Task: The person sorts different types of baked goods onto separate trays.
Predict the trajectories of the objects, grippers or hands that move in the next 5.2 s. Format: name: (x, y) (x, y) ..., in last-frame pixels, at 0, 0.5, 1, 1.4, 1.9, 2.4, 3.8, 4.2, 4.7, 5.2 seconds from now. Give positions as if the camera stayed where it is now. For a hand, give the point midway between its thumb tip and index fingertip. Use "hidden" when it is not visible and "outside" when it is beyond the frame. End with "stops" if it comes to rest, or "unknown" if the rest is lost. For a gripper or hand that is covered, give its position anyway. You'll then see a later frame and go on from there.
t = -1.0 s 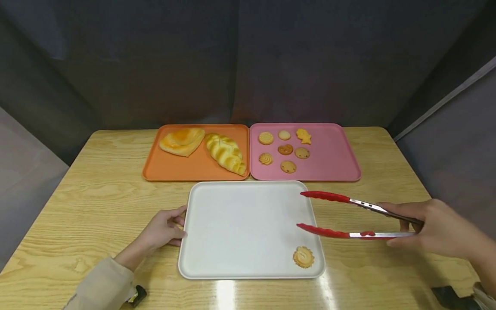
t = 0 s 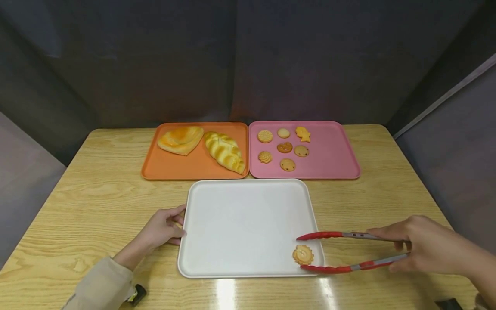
red-tipped metal tongs: (353, 251) (352, 248) (357, 235) (362, 219) (366, 197) (366, 179) (358, 147) (355, 148) (355, 151) (361, 158)
round scalloped cookie: (303, 255) (302, 249) (303, 232) (305, 212) (313, 184) (318, 165) (326, 130) (327, 134) (324, 141) (324, 141)
right hand: (378, 249) (379, 248) (385, 237) (391, 225) (395, 208) (394, 191) (381, 157) (374, 158) (374, 161) (382, 171)

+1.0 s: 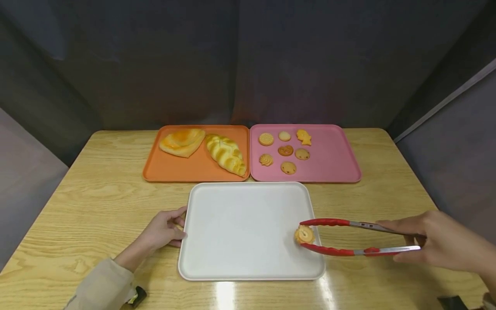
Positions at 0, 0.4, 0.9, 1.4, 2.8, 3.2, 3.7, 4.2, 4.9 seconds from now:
red-tipped metal tongs: (358, 239) (363, 222) (367, 200) (367, 182) (359, 150) (356, 151) (356, 154) (362, 162) (366, 177)
round scalloped cookie: (304, 235) (306, 214) (314, 186) (319, 168) (327, 133) (328, 137) (324, 144) stops
right hand: (386, 240) (392, 228) (396, 212) (395, 195) (382, 160) (374, 162) (375, 164) (383, 174) (388, 192)

